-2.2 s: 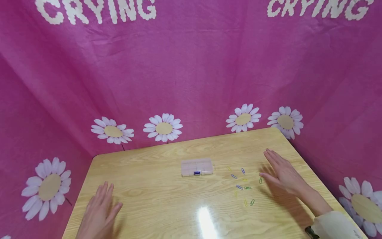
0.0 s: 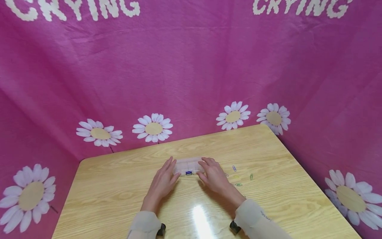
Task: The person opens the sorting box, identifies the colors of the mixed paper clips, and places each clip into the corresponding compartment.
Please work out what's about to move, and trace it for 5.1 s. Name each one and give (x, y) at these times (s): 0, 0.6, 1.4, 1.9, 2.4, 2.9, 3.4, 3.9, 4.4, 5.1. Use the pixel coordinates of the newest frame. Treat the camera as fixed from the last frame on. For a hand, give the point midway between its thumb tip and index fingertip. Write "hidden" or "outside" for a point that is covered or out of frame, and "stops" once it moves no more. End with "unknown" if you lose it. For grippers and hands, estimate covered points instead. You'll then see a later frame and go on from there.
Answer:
clear plastic sorting box with blue latch: (189, 167) (189, 166) (189, 166) (188, 171) (185, 175) (183, 179) (182, 181) stops
left hand: (181, 164) (183, 164) (184, 166) (182, 170) (178, 175) (177, 178) (176, 180) stops
right hand: (200, 165) (198, 167) (196, 168) (194, 172) (191, 177) (189, 183) (188, 186) stops

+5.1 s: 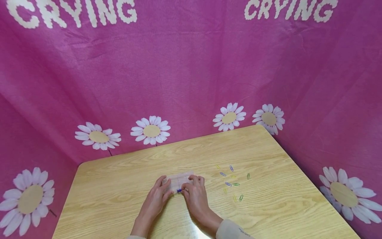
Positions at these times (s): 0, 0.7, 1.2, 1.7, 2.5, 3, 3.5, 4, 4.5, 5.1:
left hand: (174, 182) (174, 182) (174, 183) (173, 183) (169, 184) stops
right hand: (185, 188) (184, 189) (186, 190) (192, 186) (193, 179) (192, 179) (192, 179) (191, 178) (191, 175) (191, 169)

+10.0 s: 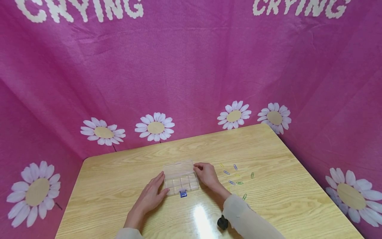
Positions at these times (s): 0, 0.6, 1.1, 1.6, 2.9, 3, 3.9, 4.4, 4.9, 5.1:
right hand: (196, 165) (196, 165) (196, 165) (196, 165) (210, 159) (213, 158) (243, 156) (248, 158) (248, 162) (248, 163)

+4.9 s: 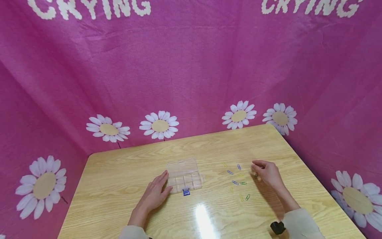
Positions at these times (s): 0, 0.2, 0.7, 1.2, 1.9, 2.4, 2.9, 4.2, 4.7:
blue paper clip: (239, 167) (239, 167) (239, 167) (239, 167) (237, 167) (236, 167) (238, 165) (221, 162) (209, 165)
right hand: (252, 162) (252, 163) (244, 164) (239, 166) (239, 167) (239, 168) (240, 166) (224, 163) (213, 165)

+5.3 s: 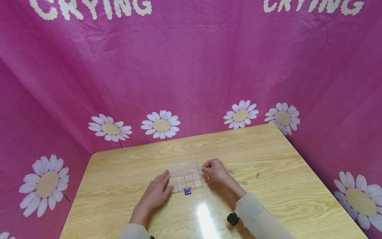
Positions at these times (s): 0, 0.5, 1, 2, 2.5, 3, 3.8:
right hand: (204, 168) (202, 169) (202, 169) (200, 171) (205, 166) (225, 162) (235, 165)

